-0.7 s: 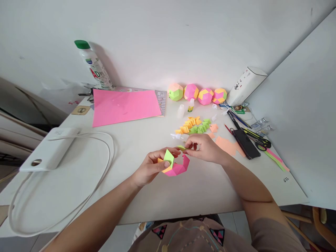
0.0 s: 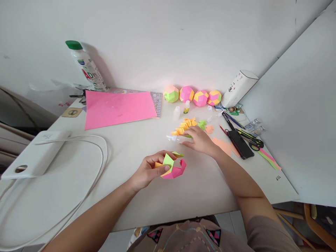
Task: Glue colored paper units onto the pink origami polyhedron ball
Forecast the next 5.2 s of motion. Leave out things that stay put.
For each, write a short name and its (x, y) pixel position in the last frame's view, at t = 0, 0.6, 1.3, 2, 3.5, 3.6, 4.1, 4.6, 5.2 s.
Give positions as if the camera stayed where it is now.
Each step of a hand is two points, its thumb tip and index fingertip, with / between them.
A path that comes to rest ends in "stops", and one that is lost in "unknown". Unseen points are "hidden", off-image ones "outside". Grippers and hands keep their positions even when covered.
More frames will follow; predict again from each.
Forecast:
unfinished pink, green and orange origami ball: (174, 166) (173, 171) (173, 172) (173, 173) (173, 174) (173, 174) (173, 174) (174, 175) (171, 169)
clear glue bottle with yellow label: (182, 139) (195, 137) (195, 146) (193, 151) (190, 142) (189, 142) (192, 144) (190, 143) (189, 137)
left hand: (170, 167)/(166, 172) (173, 178)/(171, 180) (174, 181)/(168, 183) (173, 181)/(163, 184) (174, 182)/(163, 185) (174, 182)/(163, 185) (173, 182)/(165, 185) (173, 182)/(167, 185) (167, 176)/(165, 178)
right hand: (183, 143)/(184, 138) (197, 142)/(194, 130) (199, 158)/(190, 142) (201, 168)/(190, 148) (199, 138)/(189, 138) (198, 138)/(188, 138) (197, 136)/(187, 137) (195, 134)/(188, 138) (191, 137)/(191, 133)

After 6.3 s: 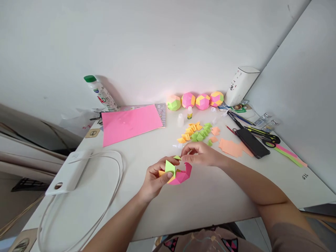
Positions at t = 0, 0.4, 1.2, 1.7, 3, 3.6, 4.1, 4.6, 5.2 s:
unfinished pink, green and orange origami ball: (176, 172) (177, 172) (177, 173) (178, 177) (180, 179) (180, 180) (179, 177) stops
left hand: (172, 173)/(171, 178) (173, 171)/(171, 176) (167, 163)/(168, 171) (170, 165)/(168, 172) (175, 169)/(167, 177) (177, 170)/(170, 177) (176, 168)/(168, 175) stops
right hand: (181, 159)/(184, 159) (178, 160)/(184, 160) (182, 158)/(183, 159) (182, 171)/(184, 169) (184, 174)/(187, 172) (183, 175)/(185, 172) (182, 171)/(184, 168) stops

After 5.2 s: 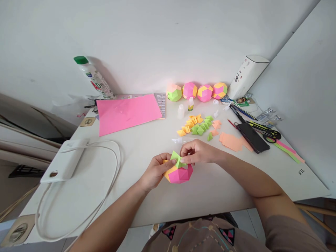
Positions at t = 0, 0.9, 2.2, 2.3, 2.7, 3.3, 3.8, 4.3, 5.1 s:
unfinished pink, green and orange origami ball: (178, 169) (179, 165) (182, 158) (182, 157) (181, 157) (182, 164) stops
left hand: (177, 159)/(170, 166) (174, 157)/(174, 160) (175, 158)/(176, 152) (177, 159)/(176, 150) (180, 162)/(171, 143) (176, 156)/(174, 158) (175, 155)/(172, 160) stops
right hand: (181, 163)/(184, 161) (179, 148)/(178, 153) (184, 150)/(179, 142) (183, 149)/(180, 141) (182, 151)/(179, 143) (181, 159)/(176, 150) (179, 159)/(176, 152) (181, 159)/(179, 153) (182, 160)/(180, 157)

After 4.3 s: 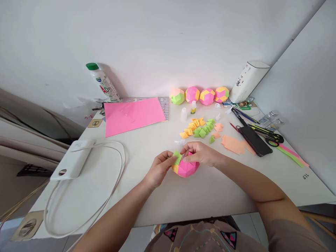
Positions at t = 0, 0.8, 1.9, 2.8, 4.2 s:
unfinished pink, green and orange origami ball: (185, 165) (185, 165) (186, 167) (180, 154) (183, 157)
left hand: (177, 156)/(175, 160) (175, 156)/(174, 161) (177, 157)/(176, 162) (171, 149)/(173, 156) (173, 152)/(180, 159)
right hand: (183, 160)/(181, 154) (185, 161)/(183, 158) (187, 164)/(182, 160) (185, 153)/(178, 142) (182, 160)/(176, 146)

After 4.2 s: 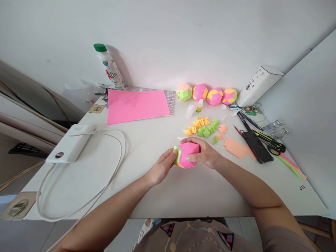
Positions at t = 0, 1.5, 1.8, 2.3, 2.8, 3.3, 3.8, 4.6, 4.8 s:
unfinished pink, green and orange origami ball: (187, 155) (184, 163) (185, 164) (183, 158) (184, 160) (182, 162) (186, 149) (192, 166) (192, 168)
left hand: (178, 149)/(184, 157) (185, 163)/(189, 162) (185, 161)/(189, 161) (178, 156)/(180, 155) (182, 159)/(183, 159) (182, 159)/(182, 161) (167, 138)/(177, 144) (184, 155)/(184, 157) (184, 158)/(183, 161)
right hand: (186, 158)/(181, 143) (185, 166)/(178, 151) (185, 165)/(179, 152) (189, 159)/(184, 146) (187, 159)/(185, 150) (186, 161)/(183, 152) (190, 143)/(190, 139) (186, 158)/(183, 155) (185, 163)/(183, 157)

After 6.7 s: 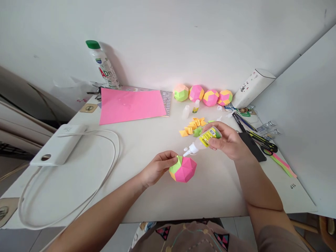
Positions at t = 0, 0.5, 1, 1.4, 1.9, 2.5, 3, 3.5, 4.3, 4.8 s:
clear glue bottle with yellow label: (204, 140) (199, 144) (197, 145) (197, 147) (195, 147) (195, 147) (194, 126) (186, 137) (194, 140) (194, 140)
left hand: (180, 159)/(177, 162) (180, 160)/(178, 163) (181, 162)/(180, 166) (181, 163)/(180, 166) (181, 163)/(179, 167) (180, 163)/(178, 166) (179, 161)/(178, 166) (179, 163)/(177, 169) stops
right hand: (208, 140)/(206, 132) (203, 141)/(200, 136) (199, 142)/(199, 133) (199, 145)/(198, 136) (199, 145)/(198, 136) (198, 146)/(198, 136) (197, 134)/(206, 132) (184, 144)/(189, 143) (185, 166)/(180, 161) (188, 170)/(185, 162)

